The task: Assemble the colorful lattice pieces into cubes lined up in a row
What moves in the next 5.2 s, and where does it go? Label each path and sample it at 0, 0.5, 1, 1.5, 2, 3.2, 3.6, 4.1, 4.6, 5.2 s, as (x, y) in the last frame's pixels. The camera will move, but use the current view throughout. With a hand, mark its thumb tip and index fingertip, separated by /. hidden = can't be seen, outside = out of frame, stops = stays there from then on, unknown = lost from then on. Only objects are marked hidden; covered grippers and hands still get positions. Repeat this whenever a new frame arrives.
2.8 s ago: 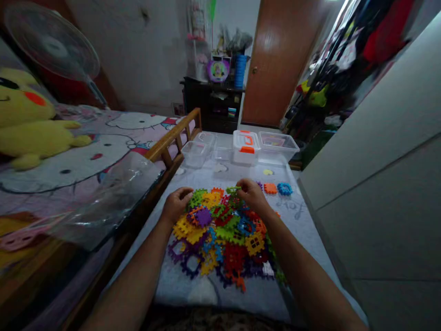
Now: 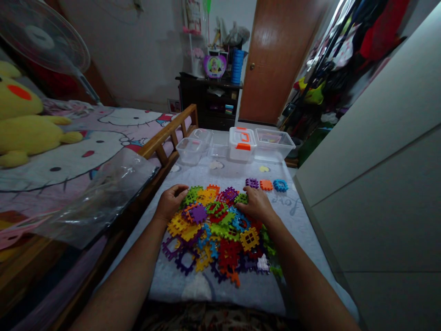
small green lattice square: (241, 198) (244, 185) (236, 181) stops
small purple lattice square: hidden hidden hidden hidden hidden hidden (256, 199) (256, 201) (259, 200) (268, 202)
right hand: (238, 204)/(243, 192) (244, 192)/(243, 177) (240, 187)/(236, 170) (239, 188)/(238, 177) (238, 189)/(236, 180) (237, 187)/(238, 178) (256, 193)/(253, 186) (262, 209)/(256, 205) (264, 205)/(259, 203) (275, 199)/(273, 195)

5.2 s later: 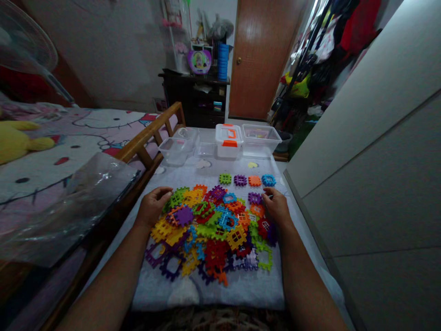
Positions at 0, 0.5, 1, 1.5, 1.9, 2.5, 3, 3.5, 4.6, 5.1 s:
small purple lattice square: (255, 198) (255, 198) (255, 198) (255, 198) (255, 198) (255, 198) (254, 198) (253, 187) (239, 179) (241, 179)
small purple lattice square: (218, 193) (218, 193) (221, 191) (258, 192) (255, 197) (255, 197) (255, 196) (253, 185) (239, 178) (241, 177)
right hand: (263, 194)/(261, 190) (222, 197)/(221, 194) (222, 193)/(221, 194) (263, 191)/(263, 190) (260, 196)/(260, 195) (254, 205)/(253, 191) (254, 205)/(254, 190) (253, 194)/(252, 183) (241, 187)/(241, 177) (249, 186)/(248, 172)

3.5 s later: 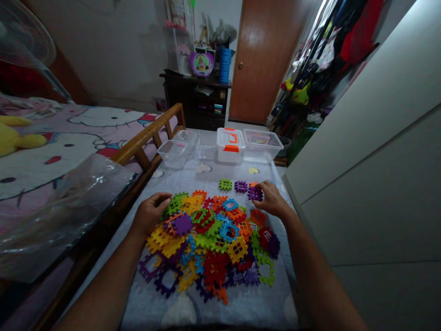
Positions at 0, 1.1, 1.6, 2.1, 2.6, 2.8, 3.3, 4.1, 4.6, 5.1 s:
small purple lattice square: (255, 195) (240, 186) stops
small purple lattice square: (255, 192) (240, 184) stops
small red lattice square: (266, 237) (266, 237) (266, 237) (266, 237) (265, 232) (265, 230) (266, 227) (272, 209) stops
dark purple lattice piece: (274, 246) (274, 246) (274, 246) (274, 246) (274, 235) stops
right hand: (255, 201)/(253, 190) (242, 193)/(242, 183) (251, 193)/(250, 178) (272, 255)/(265, 224) (268, 244)/(264, 224) (268, 240)/(264, 217) (263, 237)/(260, 217) (273, 214)/(274, 201) (268, 216)/(268, 209) (266, 241)/(262, 226)

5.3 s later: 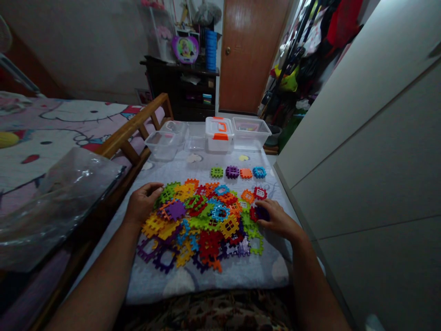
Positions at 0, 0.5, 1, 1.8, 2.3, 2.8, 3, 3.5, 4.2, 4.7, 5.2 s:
small red lattice square: (260, 193) (260, 193) (260, 193) (260, 193) (260, 193) (260, 193) (260, 193) (261, 193) (200, 172) stops
small red lattice square: (253, 214) (253, 214) (256, 210) (258, 206) (264, 199) (260, 191) (260, 191) (261, 191) (200, 170) stops
right hand: (258, 221)/(253, 205) (263, 222)/(258, 206) (262, 219)/(253, 203) (255, 212)/(256, 205) (259, 205)/(260, 194) (256, 197)/(258, 186) (256, 198)/(260, 186) (258, 196)/(259, 187) (200, 177)/(200, 168) (204, 165)/(206, 156) (204, 179)/(200, 169)

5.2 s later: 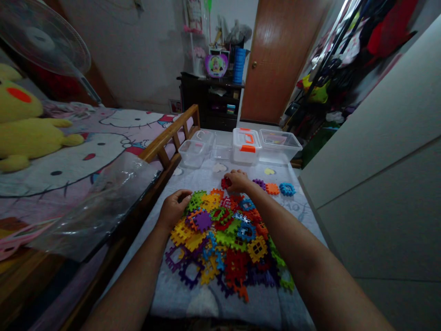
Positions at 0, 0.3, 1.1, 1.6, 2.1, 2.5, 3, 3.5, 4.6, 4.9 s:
small green lattice square: (198, 200) (198, 200) (198, 200) (198, 200) (198, 200) (198, 200) (199, 196) (196, 192) (199, 195) (200, 191)
left hand: (192, 197)/(192, 195) (193, 197)/(192, 195) (191, 199)/(193, 194) (199, 207)/(197, 196) (196, 200)/(197, 196) (189, 190)/(193, 186) (197, 204)/(202, 192) (198, 196)/(199, 194) (195, 205)/(200, 187) (198, 202)/(205, 181)
right hand: (229, 190)/(225, 179) (228, 189)/(226, 179) (283, 207)/(281, 200) (290, 213)/(288, 208) (293, 211)/(291, 208) (296, 211)/(296, 207) (288, 210)/(289, 207) (280, 212)/(279, 209) (301, 208)/(296, 202) (284, 213)/(283, 208)

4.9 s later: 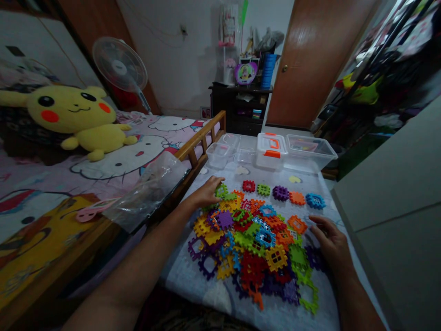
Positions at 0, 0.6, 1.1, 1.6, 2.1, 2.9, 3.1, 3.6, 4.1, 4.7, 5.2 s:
small green lattice square: (222, 190) (230, 195) (231, 196) (232, 196) (232, 195) (268, 187) stops
left hand: (219, 200)/(227, 182) (226, 205)/(235, 192) (224, 205)/(231, 199) (229, 204)/(229, 199) (229, 203)/(231, 195) (264, 195)/(266, 186) (261, 196)/(265, 188) (262, 196)/(268, 188) (262, 197)/(268, 187) (220, 208)/(227, 199) (217, 225)/(224, 210)

